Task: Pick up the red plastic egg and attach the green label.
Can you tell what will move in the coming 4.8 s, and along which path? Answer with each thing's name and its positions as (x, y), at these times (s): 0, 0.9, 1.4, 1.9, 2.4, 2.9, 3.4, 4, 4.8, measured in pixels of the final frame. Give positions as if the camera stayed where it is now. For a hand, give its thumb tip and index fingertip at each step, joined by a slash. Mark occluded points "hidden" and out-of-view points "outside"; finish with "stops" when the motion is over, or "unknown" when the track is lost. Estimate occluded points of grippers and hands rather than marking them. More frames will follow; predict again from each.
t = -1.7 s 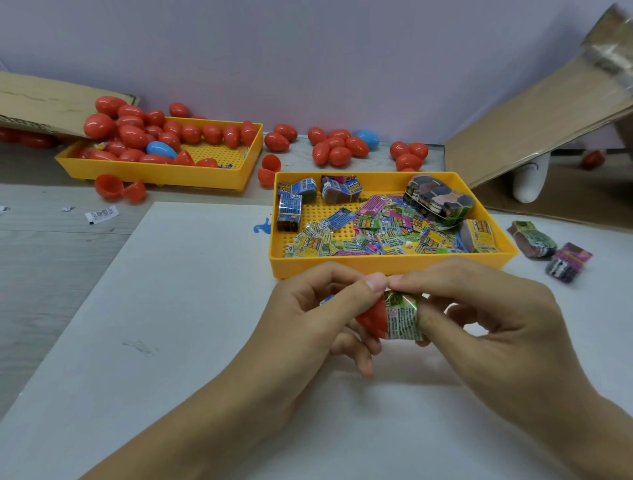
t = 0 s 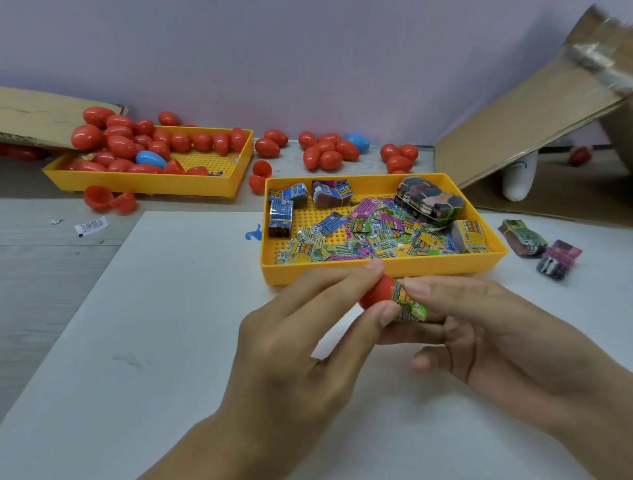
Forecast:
red plastic egg: (386, 296) (392, 298) (391, 301) (386, 307) (375, 291) (369, 298) (375, 270) outside hidden
green label sleeve: (408, 303) (411, 305) (406, 307) (388, 306) (387, 292) (383, 304) (384, 276) outside hidden
left hand: (381, 300)/(374, 258) (393, 312)/(388, 254) (396, 317)/(394, 262) (375, 291)/(390, 279) (378, 316)/(379, 266) (371, 292)/(371, 280) (373, 294)/(368, 235) (370, 307)/(360, 295) (336, 259)/(339, 270)
right hand: (411, 289)/(361, 291) (421, 294)/(368, 286) (411, 289)/(366, 294) (370, 336)/(396, 236) (408, 279)/(375, 273) (377, 324)/(379, 257) (403, 287)/(381, 263) outside (360, 294)/(362, 277)

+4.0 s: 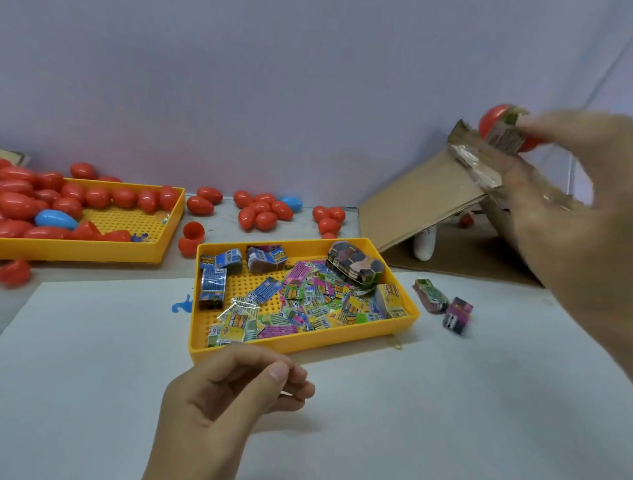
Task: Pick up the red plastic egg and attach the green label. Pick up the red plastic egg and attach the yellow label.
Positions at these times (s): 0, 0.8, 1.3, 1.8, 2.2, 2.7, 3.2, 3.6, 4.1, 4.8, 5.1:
red plastic egg: (169, 198) (169, 198) (168, 197) (163, 184) (307, 335) (310, 352) (293, 355) (303, 348) (306, 353) (304, 351) (292, 373)
left hand: (305, 390)/(295, 379) (270, 352)/(274, 360) (153, 196)/(165, 167) (177, 191)/(161, 167) (326, 374)/(313, 325) (301, 366)/(313, 345) (260, 325)/(296, 377) (301, 371)/(299, 328) (282, 361)/(292, 339) (305, 383)/(290, 320) (328, 403)/(317, 355)
right hand: (520, 148)/(526, 123) (295, 381)/(296, 357) (311, 353)/(295, 359) (315, 353)/(297, 353) (326, 325)/(327, 368) (324, 327)/(320, 387) (306, 391)/(297, 340) (355, 340)/(312, 331) (309, 386)/(312, 344) (313, 357)/(313, 336) (310, 373)/(292, 357)

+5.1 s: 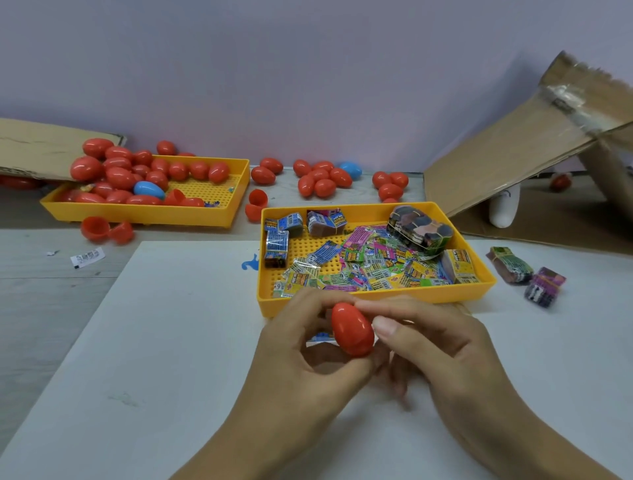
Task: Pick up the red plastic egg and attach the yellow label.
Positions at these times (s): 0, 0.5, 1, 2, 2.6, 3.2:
red plastic egg: (352, 329) (370, 321) (334, 297) (337, 305) (339, 341) (325, 335)
yellow label sleeve: hidden hidden hidden (402, 299) (387, 342) (375, 332)
yellow-orange label sleeve: hidden hidden hidden (377, 320) (376, 342) (374, 365)
dark blue label sleeve: hidden hidden hidden (369, 287) (372, 302) (372, 302)
left hand: (389, 357)/(378, 309) (388, 355)/(376, 290) (324, 299)/(365, 311) (334, 287)/(362, 315) (400, 352)/(377, 352) (375, 322)/(363, 357)
right hand: (372, 325)/(353, 309) (361, 362)/(365, 316) (407, 309)/(402, 266) (419, 302)/(414, 276) (378, 344)/(416, 280) (394, 366)/(374, 285)

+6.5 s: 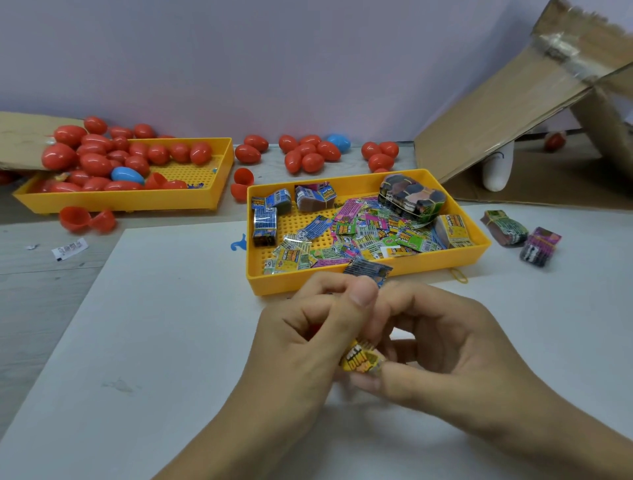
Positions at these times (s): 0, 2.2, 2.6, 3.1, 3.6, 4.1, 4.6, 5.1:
red plastic egg: hidden (340, 289) (319, 305) (347, 291) (360, 281) (357, 277) (363, 278) (358, 290)
yellow label sleeve: (362, 357) (374, 382) (390, 332) (390, 275) (395, 275) (396, 265) (397, 272) (393, 278)
left hand: (374, 288)/(389, 322) (381, 344)/(380, 375) (357, 313)/(373, 330) (382, 311)/(368, 270) (374, 312)/(366, 249) (370, 303)/(364, 245) (365, 299)/(363, 250) (371, 303)/(363, 274)
right hand: (349, 383)/(362, 343) (379, 376)/(371, 365) (416, 336)/(414, 333) (416, 292)/(403, 285) (419, 304)/(408, 294) (423, 308)/(409, 286) (422, 309)/(409, 283) (421, 302)/(401, 277)

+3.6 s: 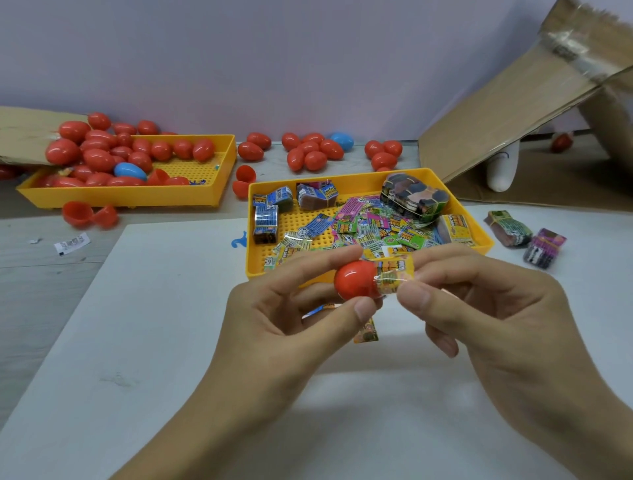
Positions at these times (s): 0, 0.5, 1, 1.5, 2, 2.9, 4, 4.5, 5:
red plastic egg: (359, 280) (356, 275) (362, 277) (357, 289) (359, 286) (364, 289) (364, 299) (360, 301) (365, 304)
yellow label sleeve: (394, 274) (395, 264) (396, 271) (392, 277) (392, 278) (394, 286) (394, 290) stops
left hand: (373, 311)/(366, 247) (369, 302)/(363, 243) (363, 298)/(362, 248) (370, 302)/(361, 273) (380, 325)/(370, 264) (376, 315)/(366, 261) (377, 325)/(381, 281) (370, 321)/(377, 282) (372, 326)/(384, 286)
right hand: (418, 304)/(408, 294) (422, 308)/(408, 286) (421, 309)/(409, 282) (420, 302)/(401, 276) (422, 298)/(400, 272) (422, 293)/(394, 288) (411, 298)/(386, 295) stops

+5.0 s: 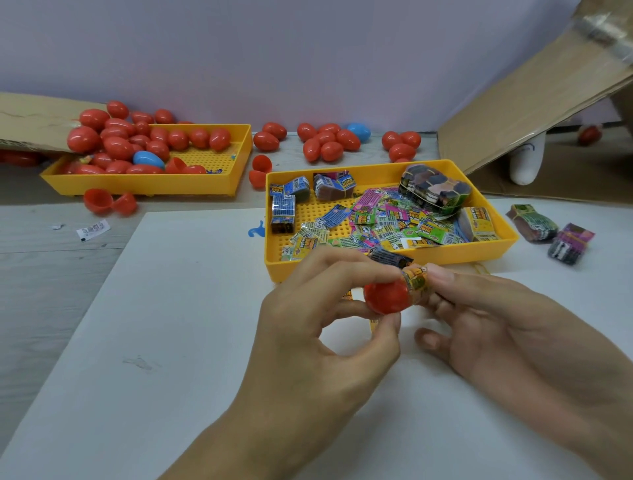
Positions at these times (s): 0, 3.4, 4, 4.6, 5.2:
red plastic egg: (389, 294) (430, 303) (393, 285) (401, 297) (401, 289)
yellow label sleeve: (415, 281) (432, 305) (398, 283) (392, 301) (398, 287)
left hand: (394, 317)/(408, 277) (428, 331)/(418, 257) (400, 306)/(395, 253) (395, 290)/(402, 281) (400, 298)/(403, 269)
right hand: (447, 285)/(406, 286) (469, 317)/(417, 304) (436, 285)/(386, 291) (407, 331)/(407, 271) (401, 326)/(403, 265)

